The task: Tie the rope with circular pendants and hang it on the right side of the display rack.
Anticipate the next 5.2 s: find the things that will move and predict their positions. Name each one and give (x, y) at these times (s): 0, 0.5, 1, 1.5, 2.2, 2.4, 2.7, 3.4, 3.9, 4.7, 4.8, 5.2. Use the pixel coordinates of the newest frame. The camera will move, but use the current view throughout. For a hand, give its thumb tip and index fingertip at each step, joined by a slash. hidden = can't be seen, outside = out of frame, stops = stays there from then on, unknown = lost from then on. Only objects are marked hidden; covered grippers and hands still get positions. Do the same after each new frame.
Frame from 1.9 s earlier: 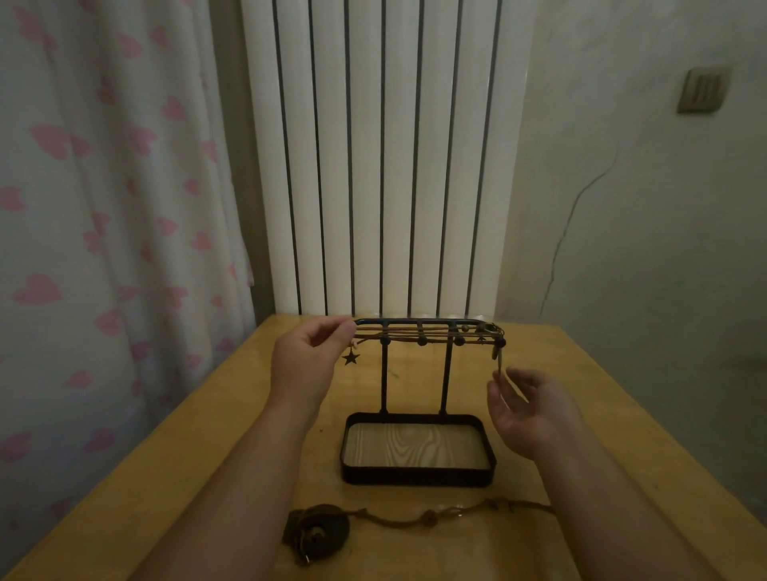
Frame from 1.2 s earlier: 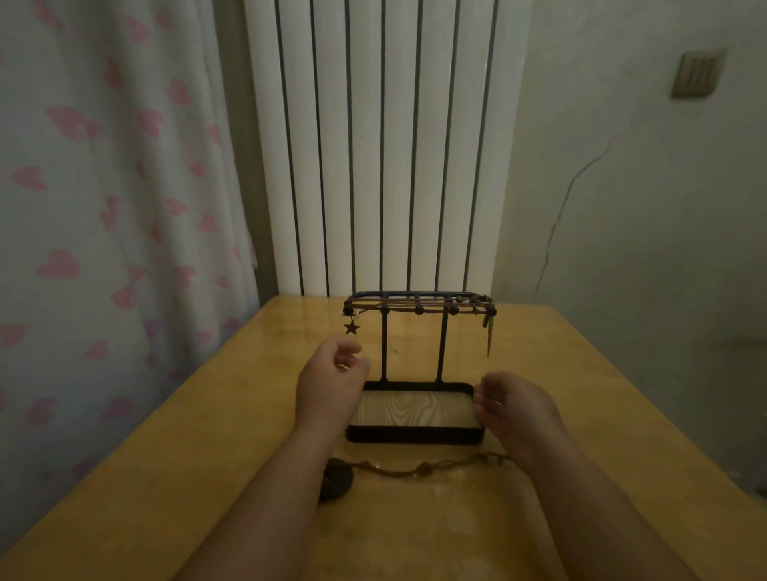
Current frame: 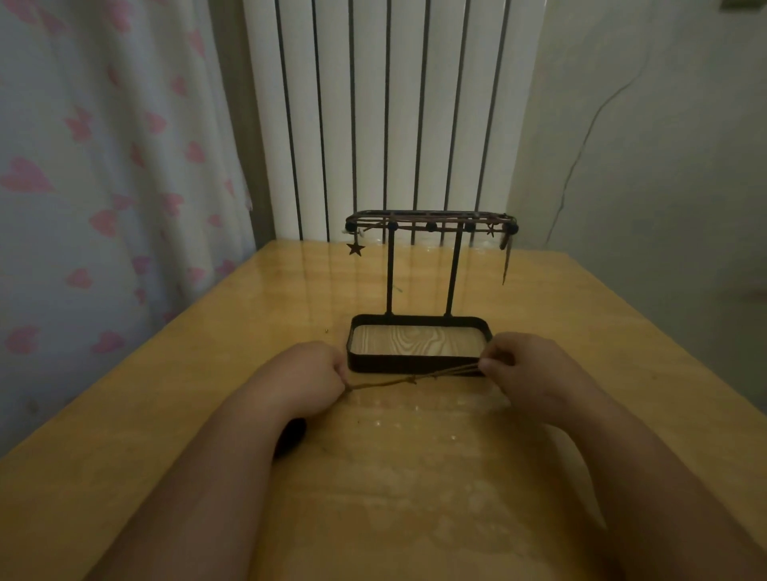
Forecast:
brown rope with dark circular pendants: (395, 382) (424, 376) (425, 354) (405, 345) (405, 350) (415, 348) (417, 353) (422, 371) (421, 371) (409, 390) stops
left hand: (343, 379)/(353, 386) (431, 388)/(440, 385) (415, 359)/(439, 362) (393, 350)/(413, 349) (400, 353)/(411, 339) (409, 355)/(413, 342) (419, 372)/(417, 351) (435, 348)/(431, 345) (424, 349)/(431, 348) (412, 338)/(423, 340) (410, 342)/(423, 345) (420, 337)/(428, 347)
right hand: (480, 355)/(475, 361) (460, 334)/(451, 351) (483, 317)/(473, 332) (510, 334)/(477, 303) (441, 343)/(435, 339) (429, 348)/(425, 351) (425, 344)/(417, 350) (438, 330)/(432, 349) (436, 343)/(427, 346) (428, 347)/(421, 355) (427, 348)/(422, 355) (433, 344)/(419, 354)

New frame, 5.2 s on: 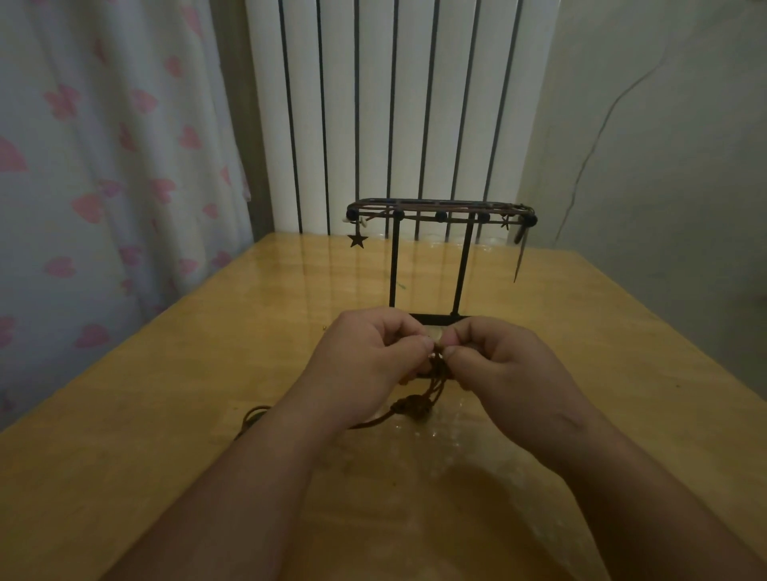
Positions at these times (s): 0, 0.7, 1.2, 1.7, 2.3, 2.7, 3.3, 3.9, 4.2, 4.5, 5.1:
brown rope with dark circular pendants: (419, 400) (408, 388) (417, 382) (416, 468) (447, 435) (446, 470) (446, 463) (436, 463) (424, 445) (424, 442) (426, 455)
left hand: (428, 337)/(437, 349) (426, 314)/(432, 338) (435, 347)/(443, 353) (426, 353)/(442, 331) (429, 369)/(429, 371) (346, 271)/(422, 319) (402, 352)/(419, 336) (447, 347)/(443, 349) (434, 333)/(447, 350) (428, 326)/(443, 358) (435, 340)/(444, 337)
right hand: (443, 346)/(427, 357) (440, 337)/(433, 334) (453, 336)/(434, 347) (454, 355)/(436, 373) (482, 366)/(492, 400) (490, 335)/(494, 367) (466, 355)/(445, 359) (451, 338)/(435, 363) (446, 345)/(440, 334) (446, 344)/(441, 349) (454, 331)/(442, 352)

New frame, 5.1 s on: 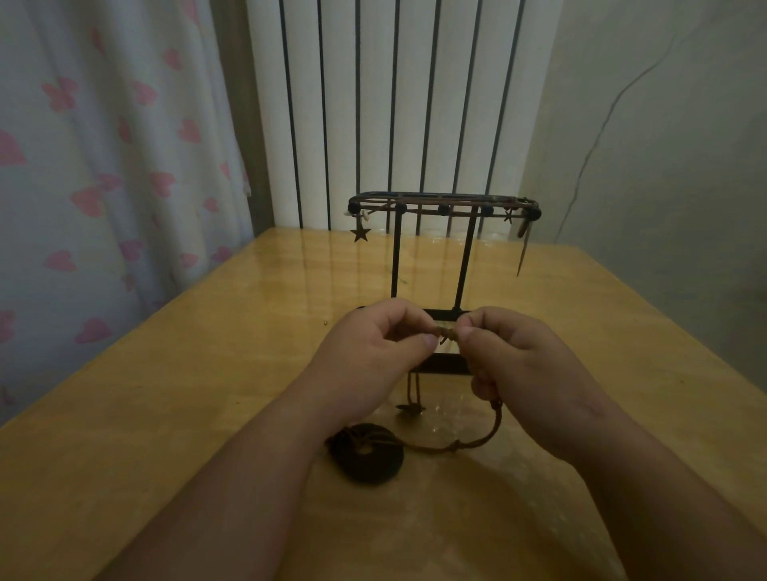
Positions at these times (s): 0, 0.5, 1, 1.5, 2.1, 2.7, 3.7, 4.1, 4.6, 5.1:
brown rope with dark circular pendants: (429, 449) (429, 449) (427, 440) (434, 441) (432, 447) (435, 448) (442, 402) stops
left hand: (437, 334)/(447, 331) (438, 326)/(450, 335) (437, 334)/(450, 346) (433, 324)/(426, 296) (435, 324)/(443, 322) (436, 322)/(456, 337) (434, 332)/(440, 354) (428, 334)/(431, 356) (429, 345)/(433, 358) (432, 350)/(433, 363)
right hand: (457, 325)/(445, 346) (461, 319)/(448, 348) (450, 337)/(437, 337) (469, 313)/(452, 315) (454, 319)/(437, 326) (452, 321)/(435, 330) (454, 325)/(442, 322) (445, 332)/(429, 334) (452, 333)/(439, 343) (450, 337)/(435, 344)

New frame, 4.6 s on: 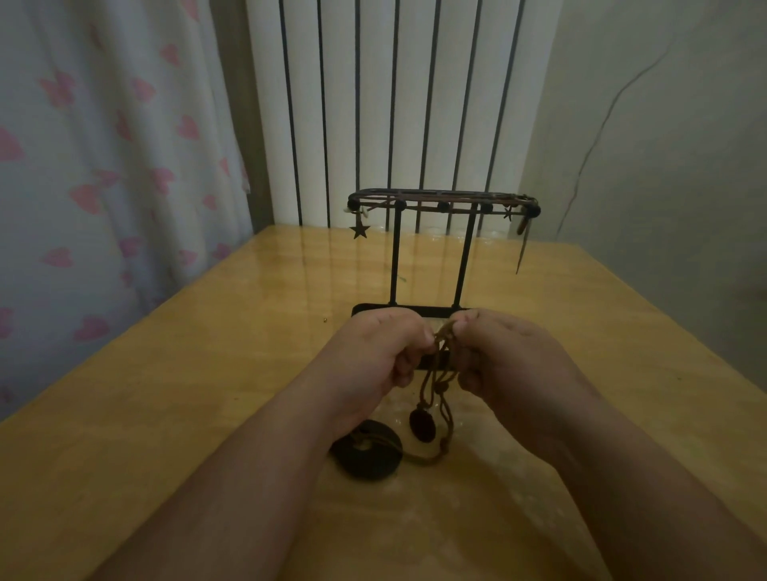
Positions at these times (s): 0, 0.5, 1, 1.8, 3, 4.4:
left hand: (428, 341)/(432, 355) (431, 347)/(432, 360) (437, 342)/(445, 349) (419, 329)/(436, 347) (439, 339)/(451, 361) (422, 324)/(434, 339)
right hand: (451, 329)/(438, 339) (449, 334)/(434, 341) (463, 329)/(444, 334) (445, 335)/(432, 338) (470, 339)/(451, 335) (456, 322)/(451, 344)

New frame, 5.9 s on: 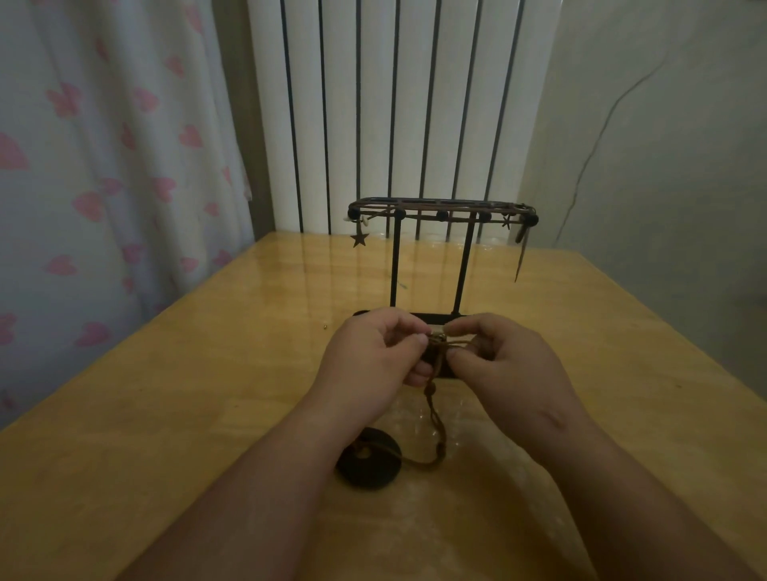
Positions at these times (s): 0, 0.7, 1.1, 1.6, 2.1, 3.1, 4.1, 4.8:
brown rope with dark circular pendants: (430, 399) (432, 402) (427, 404) (429, 406) (433, 406) (438, 402) (400, 397) (404, 370)
left hand: (422, 333)/(437, 326) (421, 331)/(437, 334) (415, 336)/(422, 301) (417, 335)/(425, 288) (414, 333)/(414, 278) (410, 326)/(418, 288) (401, 313)/(426, 301) (413, 309)/(432, 346)
right hand: (446, 343)/(440, 324) (427, 348)/(433, 327) (438, 349)/(430, 339) (445, 339)/(431, 347) (416, 353)/(422, 334) (458, 326)/(444, 333) (493, 305)/(468, 301) (514, 336)/(511, 310)

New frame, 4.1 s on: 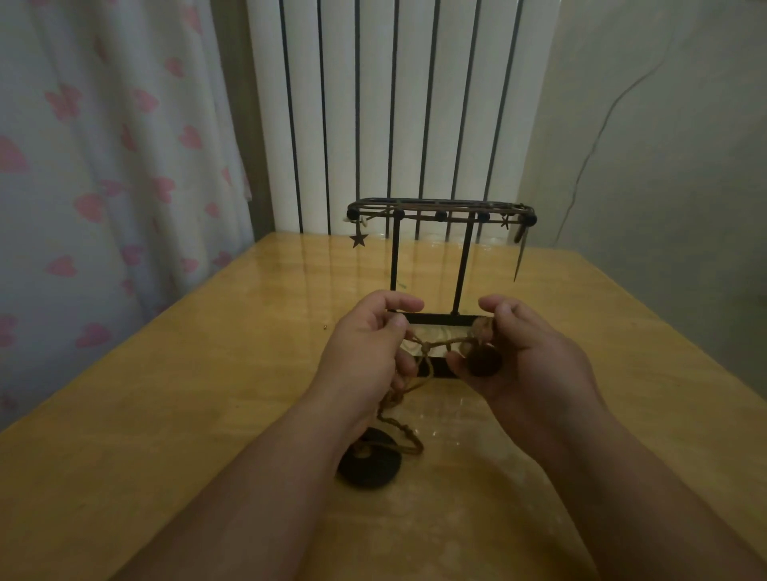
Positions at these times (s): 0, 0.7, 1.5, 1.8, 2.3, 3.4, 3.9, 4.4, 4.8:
brown rope with dark circular pendants: (399, 397) (403, 370) (396, 384) (414, 390) (425, 409) (400, 383) (409, 387) (431, 395) (429, 402)
left hand: (400, 313)/(425, 302) (412, 309)/(431, 345) (421, 336)/(443, 336) (417, 339)/(446, 342) (442, 342)/(448, 348) (422, 332)/(444, 329) (437, 333)/(457, 308) (437, 335)/(450, 330) (429, 335)/(446, 345)
right hand: (492, 305)/(466, 301) (512, 336)/(509, 310) (463, 335)/(445, 326) (441, 322)/(433, 306) (464, 301)/(442, 339) (453, 320)/(452, 313) (445, 337)/(457, 333) (447, 328)/(440, 330) (453, 332)/(446, 336)

